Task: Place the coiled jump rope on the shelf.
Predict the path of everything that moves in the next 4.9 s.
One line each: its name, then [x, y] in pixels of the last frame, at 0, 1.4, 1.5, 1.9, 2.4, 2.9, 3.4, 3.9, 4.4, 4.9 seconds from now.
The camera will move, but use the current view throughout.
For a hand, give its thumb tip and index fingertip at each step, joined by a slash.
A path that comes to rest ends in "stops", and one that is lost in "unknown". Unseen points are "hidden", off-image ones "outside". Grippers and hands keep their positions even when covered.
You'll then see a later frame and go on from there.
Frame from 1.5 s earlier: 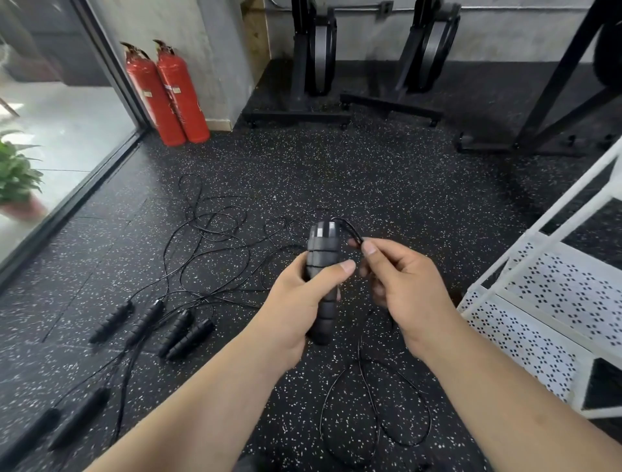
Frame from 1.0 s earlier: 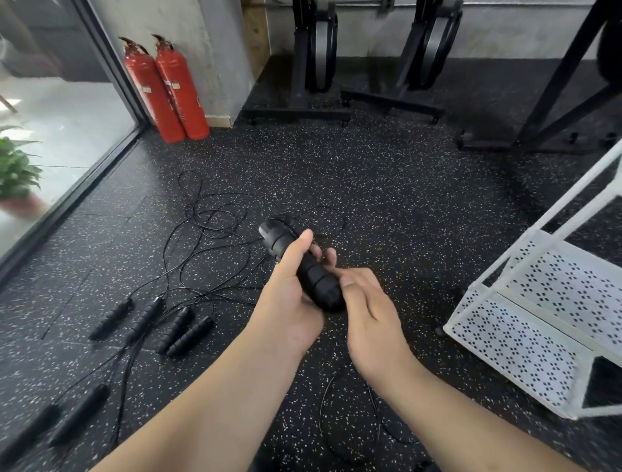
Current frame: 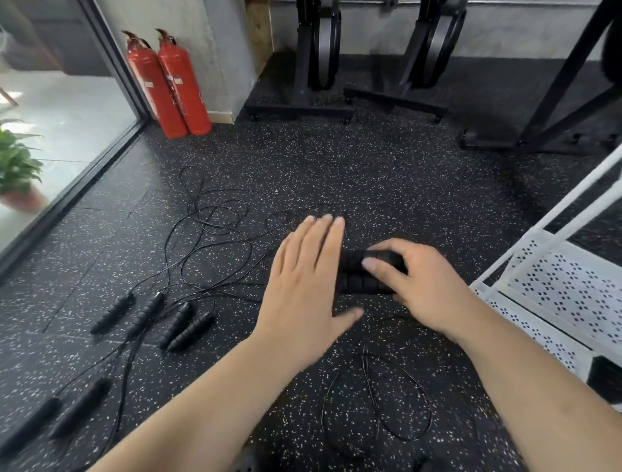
black jump rope with foam handles: [358, 272] [381, 327] [383, 320] [336, 265] [333, 288] [380, 331] [353, 256] [345, 287] [404, 333] [366, 272]
left hand: [366, 307]/[335, 216] [357, 333]/[364, 303] [358, 330]/[361, 304] [323, 278]/[312, 258] [307, 299]/[306, 277] [352, 327]/[364, 308] [352, 274]/[332, 250] [317, 297]/[318, 279] [391, 346]/[390, 289] [358, 306]/[349, 258]
right hand: [366, 262]/[364, 259] [385, 288]/[393, 294] [384, 271]/[391, 291] [346, 292]/[342, 306] [351, 301]/[356, 306] [380, 305]/[385, 295] [363, 275]/[372, 305] [349, 308]/[352, 315] [390, 298]/[401, 292] [378, 286]/[374, 305]

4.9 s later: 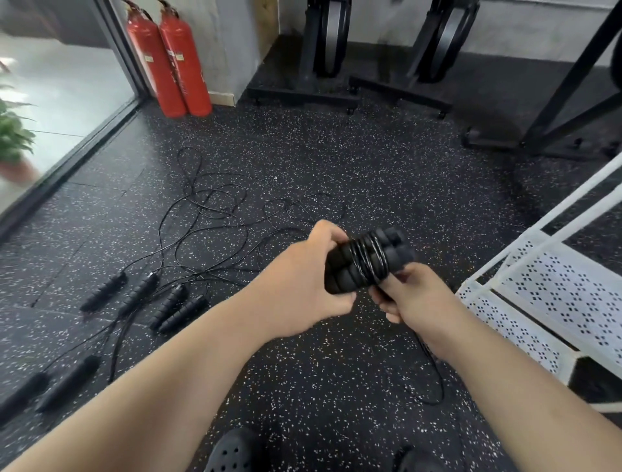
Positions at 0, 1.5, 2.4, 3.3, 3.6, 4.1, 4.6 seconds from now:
black jump rope with foam handles: [363, 261] [382, 250] [387, 303] [340, 254] [371, 287] [410, 271] [340, 246]
left hand: [354, 294]/[348, 245] [372, 289]/[356, 242] [356, 323]/[375, 276] [340, 268]/[336, 233] [363, 297]/[371, 261] [375, 282]/[376, 247] [338, 253]/[327, 224]
right hand: [375, 276]/[370, 294] [396, 270]/[398, 293] [389, 273]/[393, 274] [369, 283]/[360, 285] [390, 266]/[387, 261] [408, 258]/[402, 263] [339, 293]/[335, 301]

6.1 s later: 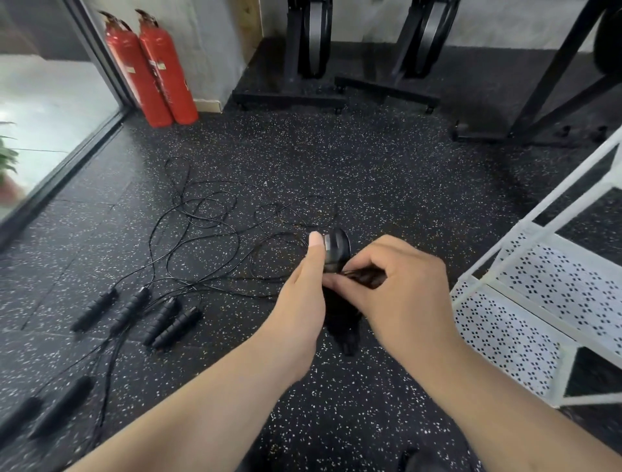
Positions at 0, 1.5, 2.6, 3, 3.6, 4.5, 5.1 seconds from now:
black jump rope with foam handles: [339, 290] [332, 276] [334, 275] [337, 279] [336, 280] [317, 269] [352, 281]
left hand: [320, 236]/[347, 253] [325, 232]/[340, 237] [328, 234]/[346, 240] [334, 244]/[347, 240] [321, 216]/[366, 273] [312, 209]/[331, 239] [338, 231]/[373, 252]
right hand: [323, 279]/[344, 276] [364, 254]/[359, 234] [351, 255]/[362, 235] [353, 254]/[344, 239] [363, 242]/[357, 233] [337, 276]/[332, 273] [373, 245]/[368, 248]

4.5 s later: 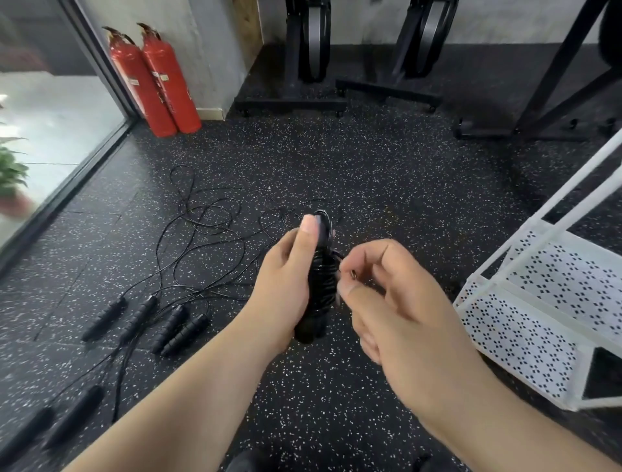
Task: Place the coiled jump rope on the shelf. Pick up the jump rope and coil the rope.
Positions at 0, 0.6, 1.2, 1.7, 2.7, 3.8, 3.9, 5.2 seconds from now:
black jump rope with foam handles: [320, 278] [352, 288] [391, 279] [468, 282] outside outside outside outside
left hand: [315, 216]/[335, 245] [341, 237]/[378, 257] [395, 259]/[395, 234] [533, 290]/[539, 250] outside outside outside [223, 329]/[207, 294]
right hand: [341, 284]/[336, 282] [378, 249]/[372, 253] [443, 235]/[409, 243] [593, 257]/[517, 272] outside outside outside [236, 309]/[238, 294]

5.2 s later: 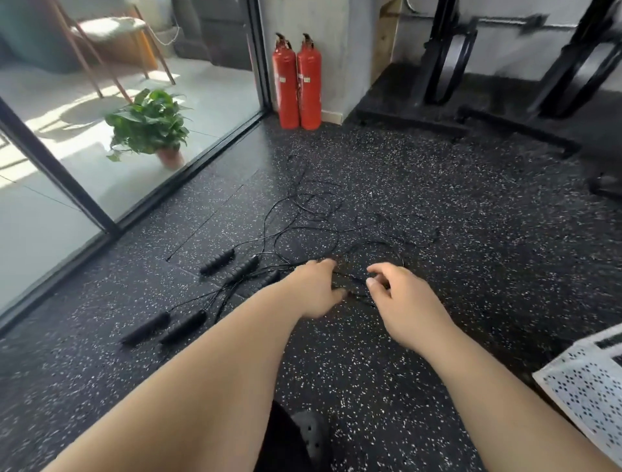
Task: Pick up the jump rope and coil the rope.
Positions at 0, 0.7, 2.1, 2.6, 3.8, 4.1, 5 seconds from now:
black jump rope with foam handles: [255, 274] [255, 274] [176, 364] [214, 357] [454, 323] [547, 348] [523, 258]
left hand: [344, 291]/[332, 260] [265, 312]/[258, 292] [206, 364]/[198, 362] [227, 341]/[226, 343] [402, 200]/[412, 201] [462, 235]/[474, 256] [479, 238]/[497, 239]
right hand: [372, 274]/[369, 265] [296, 313]/[294, 304] [252, 338]/[252, 334] [236, 346]/[241, 330] [433, 288]/[422, 273] [497, 303]/[489, 283] [495, 255]/[488, 232]

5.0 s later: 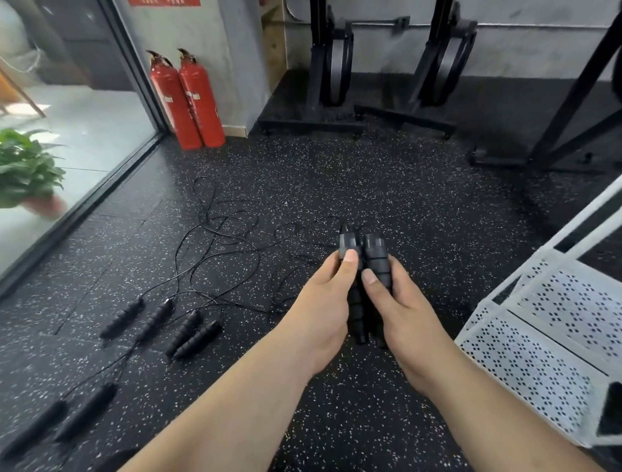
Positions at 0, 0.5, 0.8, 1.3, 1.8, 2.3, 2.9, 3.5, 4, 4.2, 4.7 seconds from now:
black jump rope with foam handles: [363, 286] [353, 289] [354, 288] [350, 280] [341, 301] [311, 273] [324, 302] [313, 288] [278, 263] [333, 302] [309, 285]
left hand: [351, 253]/[371, 248] [343, 253]/[361, 247] [341, 252]/[363, 249] [362, 254]/[358, 257] [370, 302]/[350, 299] [310, 294]/[302, 269] [355, 296]/[352, 281] [342, 279]/[351, 257] [304, 248]/[308, 231] [361, 293]/[371, 269] [338, 275]/[345, 253]
right hand: [365, 270]/[357, 247] [362, 270]/[352, 244] [366, 269]/[350, 248] [357, 273]/[351, 244] [383, 291]/[365, 229] [381, 284]/[375, 293] [348, 301]/[353, 319] [369, 277]/[370, 298] [381, 269]/[382, 293] [366, 279]/[362, 296] [371, 276]/[369, 296]

